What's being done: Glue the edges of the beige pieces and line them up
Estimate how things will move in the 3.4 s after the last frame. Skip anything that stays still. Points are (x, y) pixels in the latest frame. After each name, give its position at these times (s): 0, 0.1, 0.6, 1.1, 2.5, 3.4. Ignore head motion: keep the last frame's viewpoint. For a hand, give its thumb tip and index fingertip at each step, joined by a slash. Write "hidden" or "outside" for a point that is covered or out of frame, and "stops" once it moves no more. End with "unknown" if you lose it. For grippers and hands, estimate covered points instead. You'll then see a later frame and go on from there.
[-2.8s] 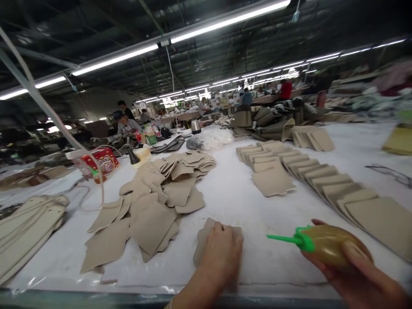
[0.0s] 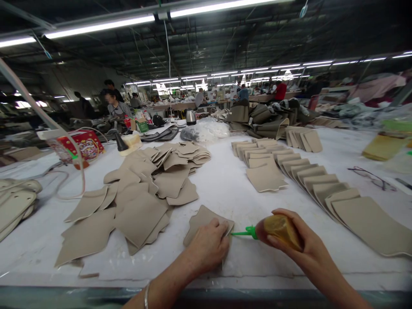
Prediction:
glue bottle with green nozzle: (277, 233) (275, 240) (276, 245) (276, 255) (277, 257) (278, 237)
right hand: (271, 234)/(275, 216) (271, 238)/(273, 219) (271, 249)/(272, 227) (273, 257)/(272, 234) (274, 260)/(275, 237) (274, 237)/(278, 220)

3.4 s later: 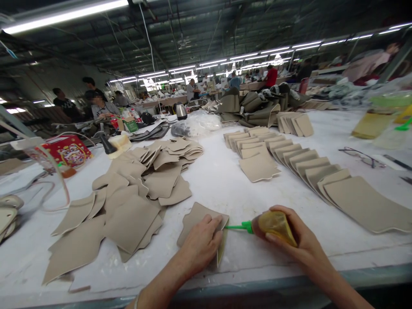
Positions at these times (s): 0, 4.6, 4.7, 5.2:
glue bottle with green nozzle: (272, 227) (283, 223) (278, 220) (274, 211)
beige leather piece: (203, 231) (270, 171) stops
left hand: (219, 231)/(225, 221) (215, 237)/(211, 221) stops
right hand: (267, 228)/(271, 210) (280, 222)/(283, 202) (274, 222)/(280, 201) (270, 211)/(277, 191)

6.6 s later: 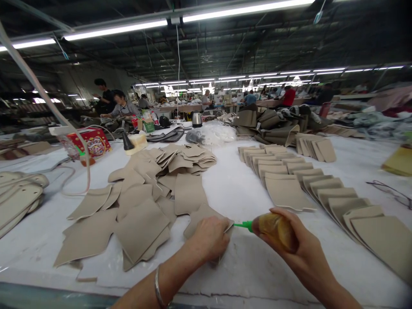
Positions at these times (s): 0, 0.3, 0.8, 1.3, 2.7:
glue bottle with green nozzle: (274, 230) (274, 232) (275, 230) (274, 247) (275, 241)
right hand: (264, 233)/(271, 213) (265, 233)/(271, 214) (268, 232)/(276, 214) (269, 242)/(272, 224) (269, 242)/(275, 224)

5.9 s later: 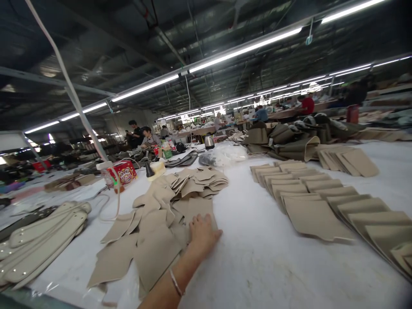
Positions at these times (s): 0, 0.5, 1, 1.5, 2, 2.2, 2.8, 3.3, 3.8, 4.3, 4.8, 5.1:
glue bottle with green nozzle: hidden hidden outside (328, 304) (316, 295) (310, 287) (278, 263) (278, 263) (281, 268) (280, 259) (283, 270) (283, 276)
beige leather piece: (198, 218) (197, 247) (217, 275) (217, 266) (212, 263) (212, 263) (211, 261) (211, 260) (212, 260) (211, 261) stops
left hand: (220, 230)/(209, 216) (210, 265)/(214, 252) (215, 241)/(228, 240) (233, 286)/(233, 274) (239, 280)/(237, 260) (234, 270)/(238, 267) (228, 269)/(236, 266) (231, 270)/(238, 266) (231, 270)/(236, 270) (230, 272)/(235, 271) (230, 271)/(237, 268) (230, 271)/(236, 265)

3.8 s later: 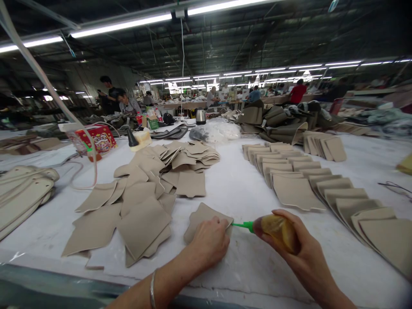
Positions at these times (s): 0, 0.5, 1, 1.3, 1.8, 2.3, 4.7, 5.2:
glue bottle with green nozzle: (274, 232) (273, 225) (275, 233) (274, 237) (273, 252) (275, 235) hidden hidden
beige leather piece: (207, 227) (206, 227) (207, 228) (208, 229) (208, 230) (209, 229) (306, 194) (306, 195)
left hand: (223, 233)/(226, 233) (223, 235)/(227, 233) (223, 234)/(228, 232) (223, 234)/(228, 229) (223, 235)/(227, 228) (223, 234)/(228, 228) (299, 207)/(296, 206) (215, 191)/(206, 182)
right hand: (266, 232)/(273, 214) (268, 226)/(276, 210) (270, 231)/(274, 215) (270, 239)/(273, 220) (269, 250)/(269, 229) (272, 239)/(275, 220) unknown

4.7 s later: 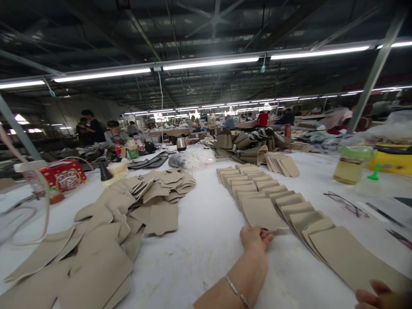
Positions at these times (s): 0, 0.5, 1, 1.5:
glue bottle with green nozzle: hidden hidden (293, 291) (276, 282)
beige leather piece: (162, 219) (160, 218) (183, 271) (180, 268)
left hand: (262, 227)/(258, 227) (184, 222)/(177, 213) (197, 288)/(195, 274) (202, 285)/(202, 260)

